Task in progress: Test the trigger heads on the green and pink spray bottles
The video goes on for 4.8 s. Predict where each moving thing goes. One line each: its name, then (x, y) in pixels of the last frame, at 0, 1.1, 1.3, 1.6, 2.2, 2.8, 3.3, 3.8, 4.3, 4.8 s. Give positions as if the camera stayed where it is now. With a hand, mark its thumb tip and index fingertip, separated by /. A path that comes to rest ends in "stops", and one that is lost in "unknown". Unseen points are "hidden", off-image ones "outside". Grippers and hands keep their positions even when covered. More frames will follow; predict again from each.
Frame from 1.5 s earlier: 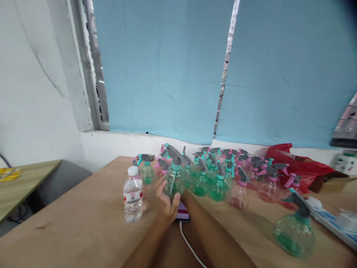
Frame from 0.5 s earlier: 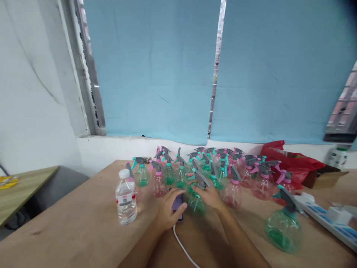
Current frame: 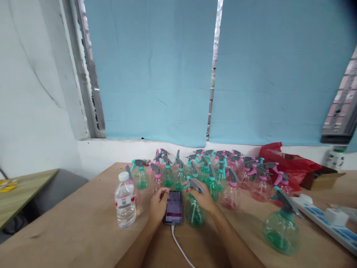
left hand: (169, 190)/(170, 192) (172, 191)/(172, 194) (172, 191)/(172, 195) (173, 192)/(173, 195) (174, 193)/(174, 195) (172, 194)/(173, 196) (170, 194)/(172, 196) (171, 195)/(173, 196) stops
right hand: (187, 186)/(185, 185) (194, 192)/(191, 189) (193, 192)/(187, 187) (190, 194)/(184, 190) (191, 195)/(188, 193) (192, 195)/(188, 193) (191, 193)/(186, 190) (191, 195)/(187, 193) (191, 195)/(185, 191) (193, 195)/(189, 194)

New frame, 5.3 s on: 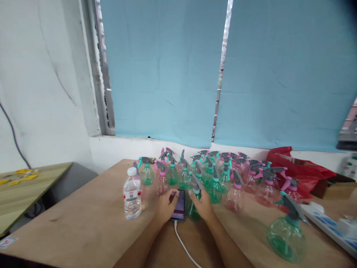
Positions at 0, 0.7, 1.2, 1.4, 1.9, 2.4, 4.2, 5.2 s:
green spray bottle: (195, 203) (185, 196) (157, 184) (157, 183) (156, 184) (154, 186) stops
pink spray bottle: (234, 195) (234, 195) (234, 195) (234, 195) (234, 195) (234, 195) (220, 203) (197, 200)
left hand: (179, 194)/(180, 194) (187, 208)/(183, 185) (165, 184)/(152, 178) (163, 185)/(150, 179) (160, 188)/(148, 179) (163, 187)/(156, 179) (176, 193)/(177, 187) (177, 194)/(178, 187)
right hand: (191, 191)/(192, 183) (194, 192)/(190, 187) (201, 187)/(199, 180) (200, 187)/(198, 180) (204, 188)/(202, 181) (204, 187)/(202, 181) (222, 187)/(217, 183) (192, 185)/(191, 186)

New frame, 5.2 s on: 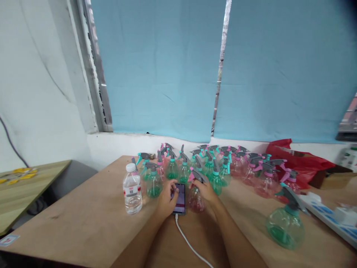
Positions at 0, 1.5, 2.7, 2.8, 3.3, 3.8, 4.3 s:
pink spray bottle: (196, 194) (197, 196) (198, 198) (199, 198) (195, 195) (207, 195) (241, 186)
left hand: (177, 189)/(177, 182) (177, 188)/(178, 193) (178, 189)/(179, 194) (179, 189)/(179, 194) (178, 189)/(178, 194) (178, 188)/(178, 194) (180, 191)/(180, 196)
right hand: (191, 180)/(190, 181) (194, 183)/(192, 182) (194, 184)/(193, 184) (194, 184)/(192, 184) (192, 183)/(193, 178) (200, 180)/(201, 183) (235, 176)/(237, 176)

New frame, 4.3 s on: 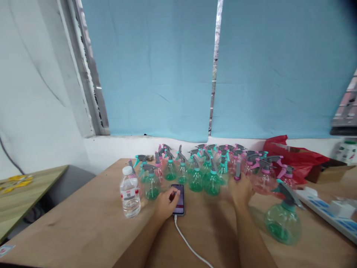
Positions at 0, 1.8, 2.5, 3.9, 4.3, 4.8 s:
green spray bottle: (212, 182) (212, 189) hidden (196, 204) (196, 203) (198, 201)
right hand: (233, 174)/(235, 175) (212, 176)/(220, 167) unknown

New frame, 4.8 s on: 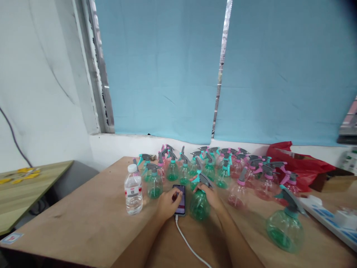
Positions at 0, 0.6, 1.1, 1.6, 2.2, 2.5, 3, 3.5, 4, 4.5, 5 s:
green spray bottle: (200, 201) (200, 201) (200, 201) (199, 198) (215, 190) (217, 190) (217, 189) (220, 191) stops
green spray bottle: (197, 170) (197, 170) (197, 170) (197, 170) (197, 170) (197, 170) (197, 170) (197, 170) (197, 170) (196, 180) (196, 192)
right hand: (198, 185)/(194, 181) (197, 185)/(193, 181) (200, 186)/(197, 186) (195, 184)/(198, 172) (212, 178)/(221, 171) (216, 177)/(224, 170) (215, 177)/(222, 170) (200, 186)/(197, 178) (192, 183)/(192, 176) (192, 184)/(202, 174) (196, 181)/(201, 169)

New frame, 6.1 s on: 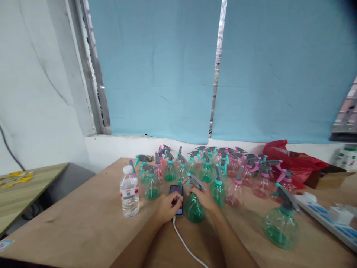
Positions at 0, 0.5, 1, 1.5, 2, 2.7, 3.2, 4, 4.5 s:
green spray bottle: (195, 204) (195, 205) (196, 206) (195, 206) (196, 206) (196, 202) (193, 184) stops
right hand: (190, 188)/(186, 182) (192, 190)/(186, 183) (193, 191)/(190, 189) (191, 190)/(187, 185) (192, 190)/(187, 185) (193, 185)/(191, 178) (186, 187)/(197, 175) (188, 190)/(193, 175) (180, 165)/(182, 156)

